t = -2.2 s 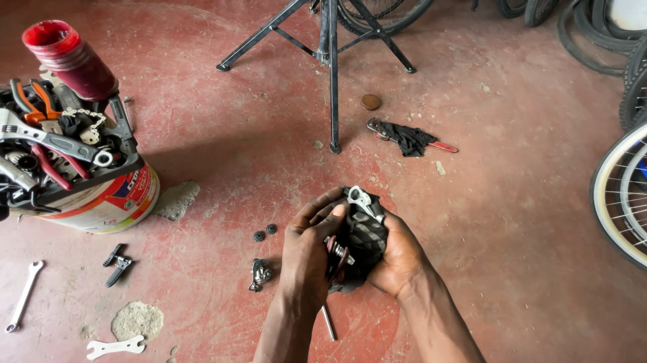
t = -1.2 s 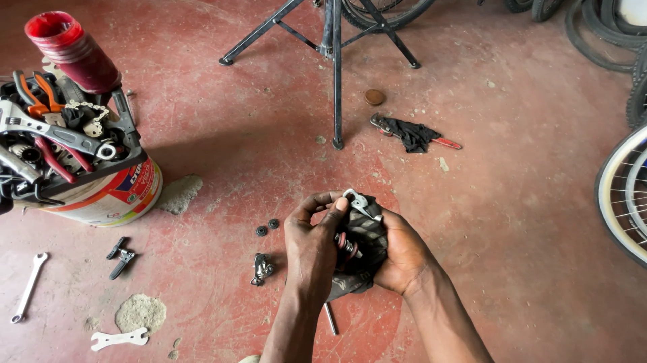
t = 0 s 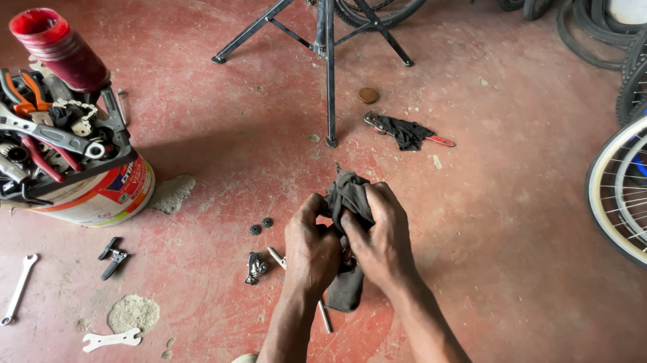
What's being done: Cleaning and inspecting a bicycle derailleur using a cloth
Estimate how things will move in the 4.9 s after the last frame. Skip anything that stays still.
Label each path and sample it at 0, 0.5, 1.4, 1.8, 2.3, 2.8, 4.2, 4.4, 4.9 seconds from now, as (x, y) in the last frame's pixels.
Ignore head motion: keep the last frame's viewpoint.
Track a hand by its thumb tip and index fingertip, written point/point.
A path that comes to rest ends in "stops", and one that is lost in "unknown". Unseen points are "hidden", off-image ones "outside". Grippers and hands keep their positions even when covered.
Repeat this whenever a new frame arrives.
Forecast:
black cleaning cloth: (350, 217) (373, 195) (368, 260) (366, 210) (356, 224) (359, 246) (357, 244) (353, 239) (344, 256)
flat silver derailleur cage plate: hidden hidden (357, 190) (347, 190) (341, 196) (358, 200) (339, 197) (342, 195) (341, 201)
dark red derailleur body with spring: (346, 257) (363, 264) (340, 248) (339, 246) (342, 246) (358, 246) (344, 247) (343, 243) (333, 240)
left hand: (340, 230)/(343, 217) (365, 235)/(359, 230) (341, 203)/(337, 199) (346, 201)/(337, 204) (345, 209)/(345, 202) (357, 211)/(356, 206) (332, 199)/(332, 198) (332, 201)/(332, 199) (334, 200)/(334, 194)
right hand: (342, 211)/(346, 198) (376, 197)/(366, 202) (381, 235)/(374, 226) (384, 177)/(394, 176) (339, 201)/(349, 168) (378, 190)/(370, 204) (350, 203)/(344, 208) (337, 216)/(334, 207) (356, 218)/(346, 223)

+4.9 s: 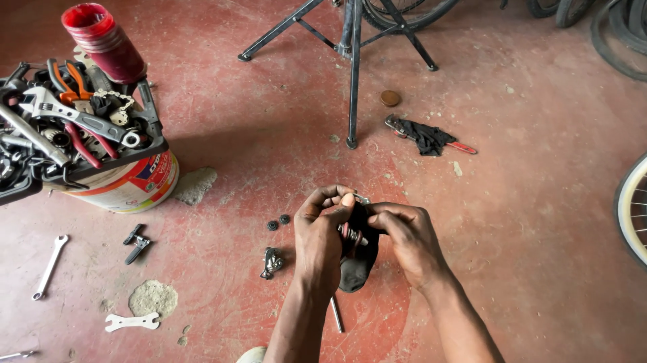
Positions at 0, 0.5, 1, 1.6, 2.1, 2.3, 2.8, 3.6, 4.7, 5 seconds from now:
black cleaning cloth: (359, 252) (370, 246) (370, 246) (358, 221) (362, 221) (365, 222) (358, 214) (371, 199) (373, 224) (380, 240)
flat silver derailleur cage plate: (359, 199) (359, 195) (366, 194) (364, 194) (375, 189) (389, 188) (381, 182) (350, 166) (381, 185) (385, 187)
dark red derailleur body with spring: (350, 236) (350, 238) (363, 243) (352, 238) (357, 235) (355, 237) (352, 238) (346, 223) (366, 242) (377, 244)
left hand: (352, 197)/(353, 191) (349, 193)/(350, 189) (363, 201)/(360, 196) (342, 202)/(344, 197) (346, 199)/(348, 195) (352, 195)/(352, 193) (349, 182)/(359, 188) (326, 180)/(341, 175) (366, 212)/(372, 204) (371, 211)/(371, 209)
right hand: (373, 216)/(363, 220) (356, 209)/(354, 213) (367, 202)/(361, 203) (371, 193)/(369, 191) (393, 187)/(389, 188) (408, 189)/(403, 189) (400, 183)/(398, 185) (389, 192)/(379, 189) (379, 195)/(374, 213) (405, 191)/(384, 208)

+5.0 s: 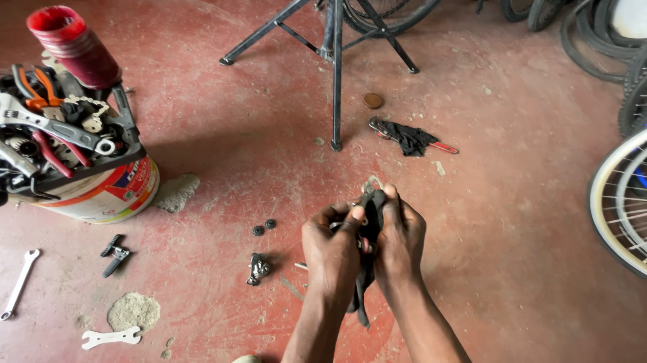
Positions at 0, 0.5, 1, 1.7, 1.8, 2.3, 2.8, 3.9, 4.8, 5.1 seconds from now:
black cleaning cloth: (368, 242) (358, 219) (363, 224) (363, 231) (357, 233) (370, 227) (355, 234) (358, 228) (358, 253) (355, 246)
flat silver derailleur cage plate: (371, 189) (345, 187) (344, 210) (347, 209) hidden hidden hidden hidden (350, 217) hidden
dark red derailleur body with spring: (365, 246) (349, 241) (347, 246) (352, 246) (347, 241) (363, 255) (341, 249) (348, 249) (349, 252) (340, 247)
left hand: (358, 213)/(358, 212) (338, 207)/(342, 204) (342, 211)/(348, 208) (338, 209)/(347, 210) (336, 205)/(344, 208) (359, 215)/(363, 217) (335, 207)/(342, 211) (342, 204)/(347, 209) (348, 208)/(351, 215) (337, 205)/(342, 208)
right hand: (390, 192)/(370, 210) (350, 204)/(352, 198) (348, 213)/(353, 183) (356, 195)/(350, 200) (343, 205)/(347, 196) (390, 194)/(383, 208) (341, 214)/(345, 216) (351, 212)/(350, 209) (359, 217)/(353, 221) (352, 213)/(350, 219)

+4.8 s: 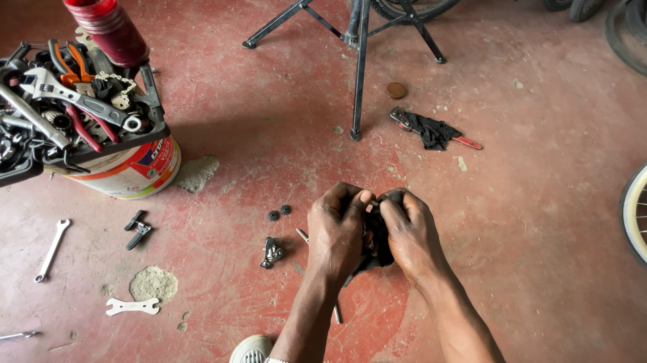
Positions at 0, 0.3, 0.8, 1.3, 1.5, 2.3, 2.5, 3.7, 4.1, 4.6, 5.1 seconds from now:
black cleaning cloth: (376, 242) (374, 234) (377, 243) (377, 241) (375, 237) (373, 230) (396, 231) (380, 202) (388, 206) (377, 211) (382, 213)
flat silver derailleur cage plate: (371, 205) hidden hidden hidden hidden hidden (397, 200) (372, 184) (384, 187) (368, 194) (385, 194)
dark red derailleur body with spring: (368, 240) (359, 234) (369, 241) (370, 246) (367, 243) (366, 233) (377, 238) (357, 228) (370, 235) (361, 231) (370, 236)
left hand: (370, 196)/(372, 203) (358, 192)/(363, 196) (373, 198)/(375, 204) (372, 200)/(375, 204) (370, 197)/(373, 200) (362, 192)/(368, 202) (374, 194)/(381, 202) (347, 178)/(354, 191) (366, 189)/(373, 207) (362, 185)/(364, 203) (381, 194)/(381, 213)
right hand: (380, 206)/(373, 210) (373, 201)/(371, 207) (380, 208)/(374, 219) (378, 208)/(376, 220) (373, 205)/(367, 222) (392, 182)/(387, 193) (434, 182)/(415, 192) (404, 170)/(383, 166) (400, 180)/(396, 177) (371, 192)/(367, 171) (403, 178)/(400, 175)

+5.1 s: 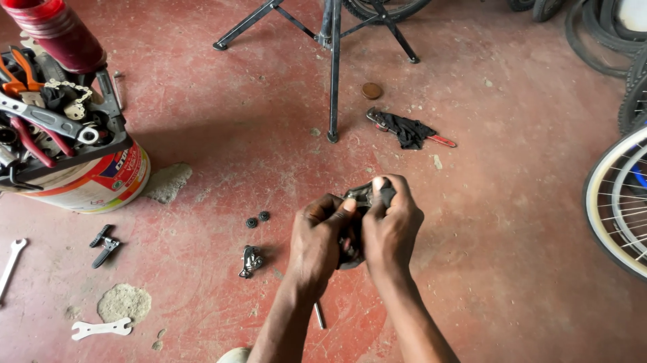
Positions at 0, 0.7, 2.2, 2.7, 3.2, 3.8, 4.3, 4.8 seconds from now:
black cleaning cloth: (359, 220) (357, 214) (369, 238) hidden (369, 290) (318, 320) (344, 337) (344, 337)
flat silver derailleur cage plate: (361, 201) (358, 188) (374, 190) (355, 214) (374, 209) (319, 248) (313, 238) (321, 220)
left hand: (357, 201)/(358, 221) (352, 198)/(354, 219) (339, 202)/(343, 201) (340, 205)/(334, 212) (334, 215)/(340, 227) (317, 265)/(316, 269) (286, 247)/(310, 253) (312, 246)/(314, 257)
right hand: (379, 184)/(376, 181) (368, 181)/(366, 200) (390, 186)/(388, 189) (348, 210)/(345, 194) (379, 202)/(379, 206) (324, 225)/(321, 232) (324, 229)/(325, 225) (330, 215)/(330, 210)

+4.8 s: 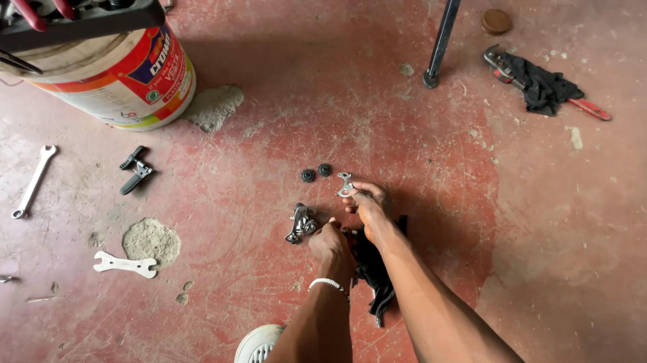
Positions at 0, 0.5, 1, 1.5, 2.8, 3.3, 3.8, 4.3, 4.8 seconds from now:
black cleaning cloth: (374, 267) (374, 267) (365, 253) (382, 231) (462, 209) (447, 209) hidden hidden hidden
flat silver derailleur cage plate: (347, 186) (317, 205) stops
dark red derailleur body with spring: hidden hidden (334, 241) (345, 230) (357, 235) (357, 237) (357, 243) (377, 251) (368, 246)
chrome derailleur cage and pivot assembly: (301, 223) (306, 220) (327, 202) (344, 178) (398, 187) (386, 210) (392, 209) (417, 203) (412, 192)
left hand: (335, 217)/(336, 228) (321, 221)/(291, 235) (333, 209)/(321, 216) (345, 187)/(336, 186) (341, 177)/(364, 177) (358, 181)/(360, 161) (374, 177)/(380, 169) (384, 191)/(400, 179) (370, 186)/(390, 175)
right hand: (353, 190)/(354, 186) (360, 223)/(370, 216) (365, 223)/(369, 215) (387, 205)/(401, 199) (436, 197)/(419, 179) (406, 206)/(394, 188) (396, 206)/(385, 201) (422, 189)/(406, 188) (405, 205)/(394, 195)

